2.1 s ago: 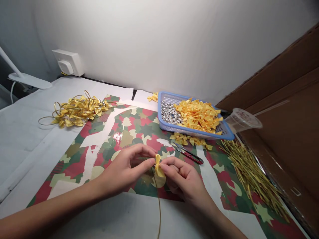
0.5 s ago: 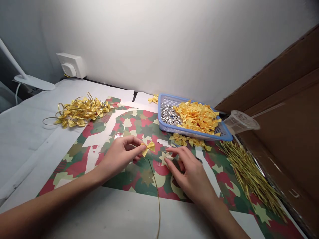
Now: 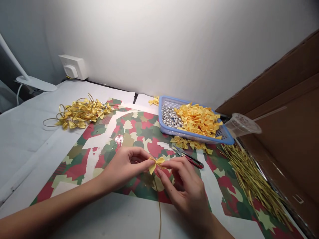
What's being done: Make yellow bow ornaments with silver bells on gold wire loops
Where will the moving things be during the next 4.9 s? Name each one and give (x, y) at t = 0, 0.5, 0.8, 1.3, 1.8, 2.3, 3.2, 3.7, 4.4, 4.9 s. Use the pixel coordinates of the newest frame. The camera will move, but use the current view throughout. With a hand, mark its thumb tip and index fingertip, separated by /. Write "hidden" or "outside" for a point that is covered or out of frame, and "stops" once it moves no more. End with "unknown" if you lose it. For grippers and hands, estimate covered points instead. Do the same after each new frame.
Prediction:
yellow ribbon bow: (156, 164) (159, 167) (160, 168) (158, 170) (157, 170) (152, 159) (144, 148) (142, 147) stops
gold wire strand: (160, 214) (160, 214) (160, 214) (160, 214) (160, 214) (160, 214) (160, 214) (154, 179) (166, 167) (166, 165)
left hand: (155, 161)/(154, 165) (159, 164)/(157, 170) (160, 163)/(159, 171) (159, 163)/(156, 171) (158, 162)/(154, 169) (152, 153)/(148, 163) (141, 145)/(138, 151) (139, 142)/(138, 146) (163, 182)/(163, 190) (152, 154)/(158, 166)
right hand: (163, 169)/(161, 167) (166, 172)/(163, 174) (165, 174)/(163, 178) (165, 175)/(164, 180) (164, 177)/(162, 183) (157, 181)/(155, 189) (158, 177)/(153, 177) (159, 236)/(155, 226) (192, 162)/(186, 168) (192, 162)/(186, 163)

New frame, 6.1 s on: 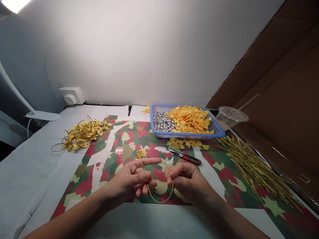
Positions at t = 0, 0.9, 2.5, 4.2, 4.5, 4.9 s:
gold wire strand: (160, 202) (152, 180) (168, 186) (165, 192) (168, 189) (163, 189)
left hand: (154, 173)/(159, 163) (160, 171)/(155, 166) (152, 214)/(148, 215) unknown
right hand: (173, 181)/(173, 177) (161, 188)/(152, 191) (156, 177)/(160, 178) (159, 185)/(161, 182) (162, 181)/(163, 178) (160, 183)/(162, 182)

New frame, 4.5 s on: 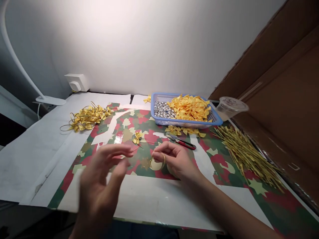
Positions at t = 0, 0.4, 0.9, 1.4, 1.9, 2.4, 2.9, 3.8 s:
left hand: (125, 164)/(126, 158) (154, 163)/(153, 160) (151, 161)/(150, 159) (152, 163)/(153, 161) (152, 163)/(153, 163) (150, 162)/(152, 164) (150, 163)/(152, 165) (151, 166)/(152, 165)

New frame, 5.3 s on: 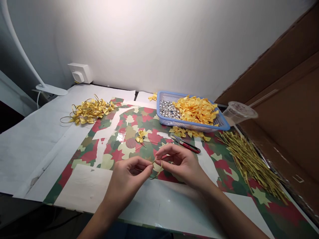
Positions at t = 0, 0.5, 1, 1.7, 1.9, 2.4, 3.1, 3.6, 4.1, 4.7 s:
yellow ribbon bow: (141, 136) (141, 136) (142, 137) (144, 140) (145, 139) (146, 140) (146, 141) (146, 143) (146, 139) (146, 140)
gold wire strand: (159, 167) (162, 165) (155, 132) (143, 140) (145, 140) (147, 141) (147, 143) (146, 143) (143, 140) (141, 141)
left hand: (154, 166)/(155, 170) (151, 165)/(148, 160) (141, 142)/(135, 142) (144, 140)/(144, 136) (144, 141)/(147, 139) (144, 143)/(151, 139) (148, 139)/(148, 140) (147, 141)/(146, 141) (146, 137)/(146, 134) (145, 139)/(148, 136)
right hand: (157, 161)/(157, 158) (158, 158)/(163, 156) (150, 129)/(156, 126) (140, 133)/(147, 133) (141, 134)/(148, 134) (143, 136)/(150, 135) (146, 137)/(150, 137) (146, 138)/(148, 137) (151, 151)/(151, 142) (162, 136)/(166, 142)

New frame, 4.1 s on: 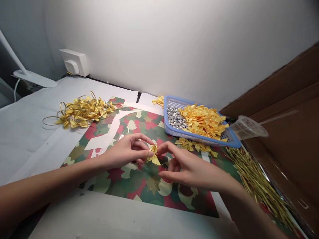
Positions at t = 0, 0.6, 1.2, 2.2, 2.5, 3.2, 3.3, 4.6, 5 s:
yellow ribbon bow: (154, 154) (153, 155) (156, 156) (153, 174) (154, 174) (154, 174) (154, 174) (153, 174) (149, 168)
gold wire strand: (151, 156) (148, 157) (146, 157) (141, 170) (142, 170) (141, 169) (142, 170) (146, 174) (150, 182)
left hand: (155, 153)/(153, 147) (154, 155)/(155, 149) (157, 158)/(149, 149) (155, 172)/(154, 166) (155, 171)/(153, 166) (153, 171)/(154, 165) (153, 171)/(153, 165) (152, 169)/(137, 168) (145, 169)/(132, 174)
right hand: (161, 172)/(159, 158) (177, 155)/(180, 162) (193, 145)/(191, 152) (168, 163)/(171, 166) (167, 161)/(172, 164) (169, 162)/(174, 165) (171, 162)/(176, 165) (165, 162)/(168, 161) (155, 170)/(154, 175)

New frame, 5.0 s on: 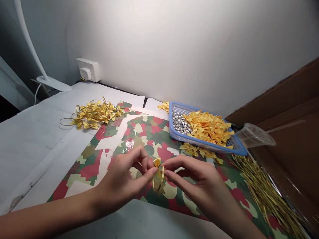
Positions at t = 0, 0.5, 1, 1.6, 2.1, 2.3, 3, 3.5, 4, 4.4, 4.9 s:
yellow ribbon bow: (158, 167) (158, 169) (158, 168) (157, 169) (158, 170) (159, 172) (162, 170) (162, 170) (165, 171) stops
gold wire strand: (159, 181) (160, 185) (159, 185) (156, 186) (156, 183) (156, 179) (155, 171) (155, 170) (156, 171) (156, 169) (154, 169)
left hand: (153, 169)/(141, 172) (149, 171)/(147, 180) (149, 170)/(147, 179) (146, 170)/(145, 181) (152, 171)/(140, 175) (155, 170)/(153, 170) (161, 172)/(159, 167) (161, 172)/(159, 166) (161, 168)/(162, 167) (163, 170)/(166, 166) (165, 172)/(167, 167)
right hand: (163, 170)/(162, 174) (165, 171)/(162, 177) (165, 173)/(161, 177) (167, 175)/(160, 179) (172, 170)/(168, 172) (176, 165)/(182, 161) (173, 164)/(181, 164) (175, 167)/(185, 176) (181, 170)/(189, 189) (178, 164)/(196, 173) (174, 166)/(189, 172)

